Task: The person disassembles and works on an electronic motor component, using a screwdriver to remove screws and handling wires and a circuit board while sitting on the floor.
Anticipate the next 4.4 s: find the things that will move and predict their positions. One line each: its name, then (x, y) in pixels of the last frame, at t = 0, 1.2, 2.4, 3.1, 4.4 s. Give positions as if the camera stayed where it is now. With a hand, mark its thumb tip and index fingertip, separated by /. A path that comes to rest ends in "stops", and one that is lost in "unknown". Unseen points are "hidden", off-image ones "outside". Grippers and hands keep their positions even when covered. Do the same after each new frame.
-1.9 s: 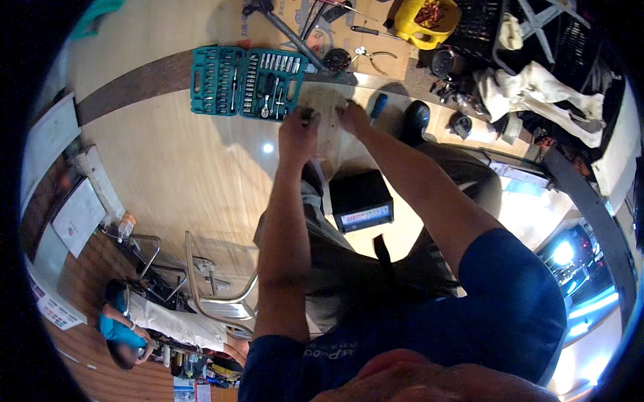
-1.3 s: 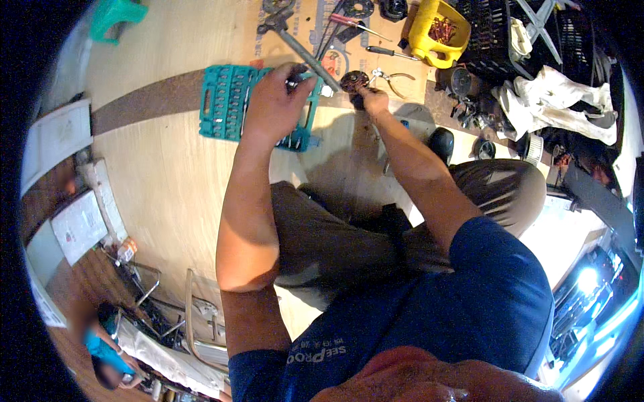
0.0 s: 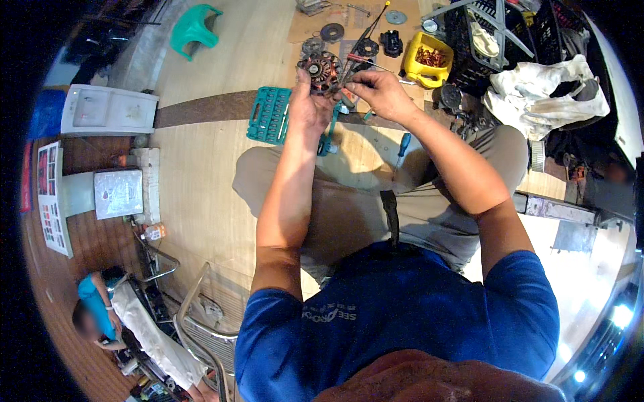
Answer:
round copper-wound motor rotor: (321, 72) (318, 72) (333, 77) (343, 82) (320, 77)
left hand: (296, 69)/(324, 63) (301, 70)/(324, 65) (325, 76)/(331, 66) (331, 76)/(338, 68) (301, 75)/(319, 69)

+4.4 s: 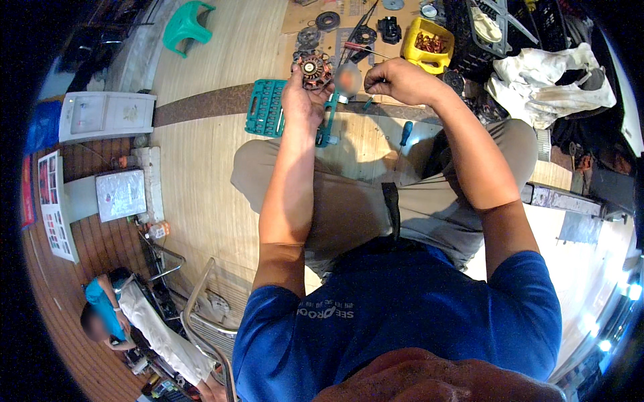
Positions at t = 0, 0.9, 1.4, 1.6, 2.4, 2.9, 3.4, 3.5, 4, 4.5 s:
round copper-wound motor rotor: (312, 69) (315, 71) (316, 70) (307, 69) (296, 69) (269, 68) (307, 72) (313, 70) (349, 79) (344, 77)
left hand: (294, 67)/(312, 61) (296, 69)/(315, 61) (298, 66)/(312, 60) (288, 66)/(306, 57) (273, 62)/(292, 54) (245, 69)/(259, 59) (293, 59)/(305, 61) (296, 58)/(310, 60) (337, 65)/(341, 67) (330, 65)/(350, 69)
right hand: (372, 91)/(370, 85) (367, 84)/(366, 78) (381, 83)/(378, 77) (398, 55)/(397, 50) (445, 31)/(446, 25) (474, 120)/(473, 115) (527, 99)/(528, 92) (535, 94)/(534, 87) (488, 70)/(488, 48) (371, 76)/(373, 71)

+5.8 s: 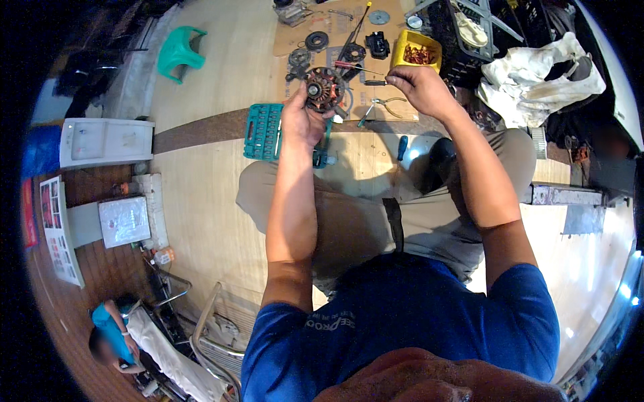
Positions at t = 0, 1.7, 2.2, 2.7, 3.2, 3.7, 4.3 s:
round copper-wound motor rotor: (321, 89) (326, 93) (331, 94) (320, 96) (285, 86) (296, 94) (362, 110)
left hand: (302, 84)/(320, 74) (315, 84)/(321, 83) (313, 85)/(331, 80) (300, 84)/(313, 80) (265, 91)/(280, 79) (277, 89)/(295, 78) (346, 96)/(366, 94)
right hand: (391, 79)/(391, 75) (386, 79)/(381, 61) (369, 89)/(369, 84) (391, 78)/(390, 71) (401, 107)/(401, 102) (478, 46)/(479, 38) (524, 173)/(528, 153)

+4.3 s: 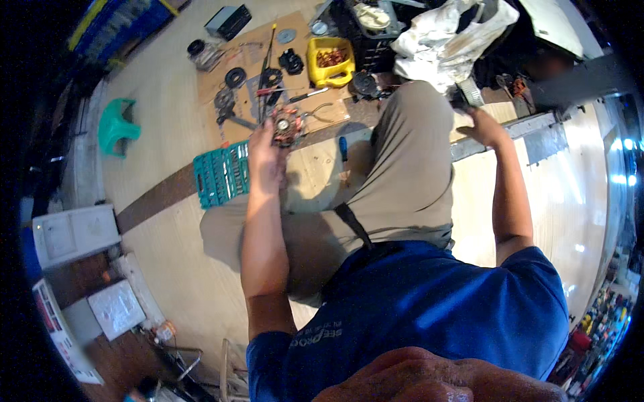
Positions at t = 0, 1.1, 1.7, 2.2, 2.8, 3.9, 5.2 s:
round copper-wound motor rotor: (285, 126) (263, 118) (239, 120) (253, 122) (239, 117) (254, 118) (255, 120)
left hand: (267, 118)/(285, 110) (242, 120)/(257, 109) (220, 124)/(234, 110) (232, 115)/(248, 108) (221, 125)/(232, 110) (236, 123)/(250, 111) (234, 120)/(251, 110)
right hand: (462, 124)/(459, 105) (317, 141)/(314, 135) (345, 107)/(346, 102) (378, 41)/(378, 33) (506, 110)/(511, 109) (297, 131)/(301, 128) (315, 105)/(317, 99)

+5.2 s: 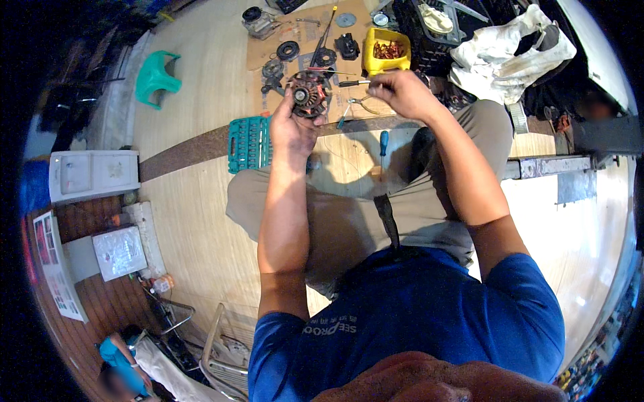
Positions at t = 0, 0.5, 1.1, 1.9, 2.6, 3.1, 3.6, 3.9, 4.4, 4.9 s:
round copper-wound motor rotor: (308, 94) (299, 101) (302, 120) (335, 108) (322, 100) (318, 94) (313, 101) (304, 89) (288, 91) (308, 89)
left hand: (286, 90)/(306, 83) (279, 92)/(292, 84) (292, 104)/(303, 103) (318, 96)/(331, 93) (303, 92)/(315, 87) (299, 83)/(316, 75) (302, 92)/(313, 85) (284, 86)/(301, 76) (266, 92)/(279, 80) (285, 88)/(301, 78)
right hand: (371, 92)/(373, 87) (406, 47)/(405, 39) (540, 134)/(542, 136) (365, 110)/(366, 100) (364, 127)/(362, 120) (387, 116)/(389, 111) (437, 51)/(437, 45) (489, 68)/(487, 62) (560, 170)/(562, 160) (339, 96)/(337, 76)

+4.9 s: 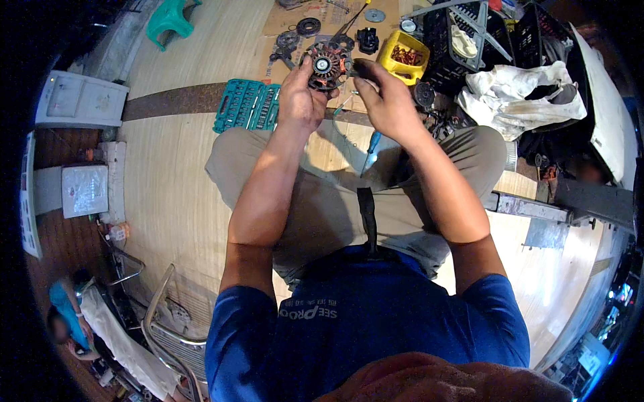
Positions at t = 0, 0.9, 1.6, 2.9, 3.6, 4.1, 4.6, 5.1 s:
round copper-wound motor rotor: (325, 66) (318, 65) (289, 59) (327, 82) (324, 76) (326, 85) (343, 110) (354, 115)
left hand: (304, 58)/(322, 54) (298, 57)/(316, 53) (267, 57)/(284, 47) (308, 68)/(317, 65) (309, 64)/(323, 67) (312, 66)/(330, 68) (341, 98)/(349, 94) (352, 106)/(361, 100)
right hand: (357, 82)/(360, 63) (374, 113)/(374, 111) (508, 94)/(511, 91) (380, 70)/(381, 66) (380, 91)/(383, 88) (396, 82)/(397, 79) (421, 69)/(423, 62) (389, 107)/(376, 82)

